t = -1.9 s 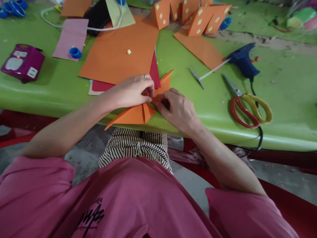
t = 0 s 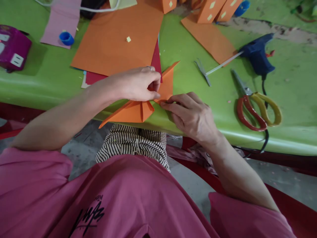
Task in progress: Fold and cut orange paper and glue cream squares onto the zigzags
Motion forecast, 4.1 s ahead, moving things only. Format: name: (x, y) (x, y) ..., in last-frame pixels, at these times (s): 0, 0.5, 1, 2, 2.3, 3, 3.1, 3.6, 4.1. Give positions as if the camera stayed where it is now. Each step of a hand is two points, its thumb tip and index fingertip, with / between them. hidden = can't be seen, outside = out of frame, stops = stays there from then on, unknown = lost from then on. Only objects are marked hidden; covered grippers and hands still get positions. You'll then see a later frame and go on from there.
plain orange folded paper zigzag: (149, 101) (147, 96) (150, 100) (161, 109) (170, 110) (174, 110) (173, 109) (175, 97) (176, 93)
left hand: (157, 96)/(155, 92) (144, 83)/(142, 84) (134, 99)/(135, 99) (143, 106)/(152, 103) (151, 114)/(162, 107) (160, 118)/(166, 115) (159, 117)/(168, 114) (163, 112)/(169, 106) (165, 111)/(165, 111)
right hand: (171, 108)/(160, 108) (181, 100)/(172, 97) (172, 97)/(172, 88) (168, 120)/(161, 106) (182, 121)/(181, 103) (180, 126)/(175, 112) (182, 123)/(176, 109) (179, 118)/(180, 99) (182, 115)/(177, 109)

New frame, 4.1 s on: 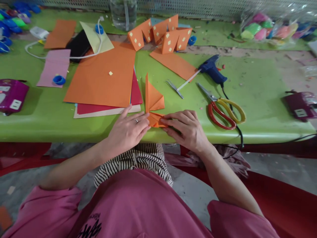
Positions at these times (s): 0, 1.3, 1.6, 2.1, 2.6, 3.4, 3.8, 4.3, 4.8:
plain orange folded paper zigzag: (154, 109) (157, 106) (157, 104) (156, 100) (153, 101) (152, 102) (151, 102) (152, 105) (153, 104)
left hand: (148, 125)/(148, 125) (150, 125)/(150, 126) (149, 114)/(148, 114) (150, 118)/(154, 108) (146, 115)/(152, 108) (149, 118)/(147, 120) (150, 119)/(148, 122) (151, 125)/(149, 125) (143, 116)/(144, 107)
right hand: (163, 126)/(158, 121) (167, 123)/(165, 122) (166, 120)/(167, 121) (165, 116)/(167, 118) (164, 119)/(164, 121) (151, 121)/(153, 114) (149, 113)/(152, 121) (159, 127)/(155, 121) (161, 123)/(158, 122)

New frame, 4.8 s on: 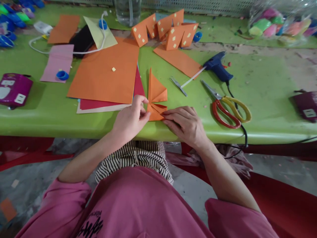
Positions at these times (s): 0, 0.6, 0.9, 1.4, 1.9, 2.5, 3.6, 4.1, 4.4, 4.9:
plain orange folded paper zigzag: (157, 101) (154, 113) (178, 101) (178, 76) (174, 83) (169, 86) (165, 89) (166, 88) (165, 90) (164, 94)
left hand: (146, 113)/(147, 104) (153, 132)/(157, 128) (180, 92)/(177, 93) (206, 52)/(199, 61) (202, 73)/(193, 75) (196, 79)/(186, 82) (192, 81)/(183, 84) (196, 80)/(183, 83) (192, 87)/(186, 87) (185, 86)/(177, 87)
right hand: (164, 120)/(161, 120) (163, 132)/(161, 122) (179, 112)/(180, 97) (212, 76)/(201, 79) (210, 78)/(198, 90) (192, 86)/(189, 95) (186, 89)/(185, 98) (187, 89)/(186, 97) (187, 89)/(185, 98) (188, 88)/(183, 99)

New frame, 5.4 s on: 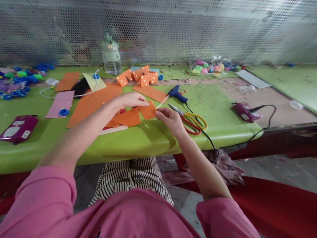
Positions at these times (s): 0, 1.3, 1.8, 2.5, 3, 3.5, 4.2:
plain orange folded paper zigzag: (138, 114) (143, 94) (138, 87) (144, 129) (145, 127) (145, 124) (144, 123)
left hand: (150, 107)/(142, 107) (124, 98)/(126, 96) (134, 96)/(131, 98) (137, 137)/(140, 134) (139, 137)/(141, 133) (137, 145)/(139, 134) (138, 152)/(145, 135)
right hand: (155, 111)/(155, 112) (160, 100)/(159, 105) (159, 98)/(160, 89) (151, 145)/(146, 136) (155, 138)/(150, 135) (153, 136)/(153, 138) (152, 132)/(152, 131)

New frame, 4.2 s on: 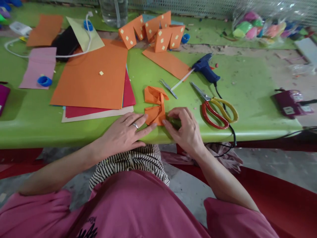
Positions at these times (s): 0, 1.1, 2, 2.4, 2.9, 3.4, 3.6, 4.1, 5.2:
plain orange folded paper zigzag: (156, 107) (173, 94) (168, 96) (167, 98) (166, 94) (167, 91) (168, 93) (173, 99) (172, 92)
left hand: (144, 142)/(155, 123) (154, 78)/(149, 77) (151, 77)/(149, 83) (153, 75)/(153, 84) (154, 70)/(152, 81) (151, 83)/(154, 86) (153, 85)/(154, 88) (156, 91)/(158, 92) (150, 80)/(145, 87)
right hand: (165, 120)/(166, 118) (169, 77)/(169, 83) (160, 84)/(165, 86) (160, 84)/(166, 90) (163, 80)/(166, 89) (167, 78)/(166, 84) (162, 75)/(159, 77) (157, 75)/(157, 82) (172, 55)/(165, 63)

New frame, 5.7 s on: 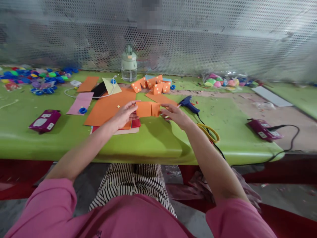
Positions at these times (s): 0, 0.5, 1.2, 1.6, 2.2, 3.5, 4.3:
plain orange folded paper zigzag: (149, 109) (150, 109) (154, 105) (147, 104) stops
right hand: (159, 110)/(160, 106) (156, 107)/(155, 101) (161, 101)/(159, 93) (157, 106)/(156, 98) (168, 98)/(167, 92) (122, 105)/(120, 107) (115, 102)/(121, 106)

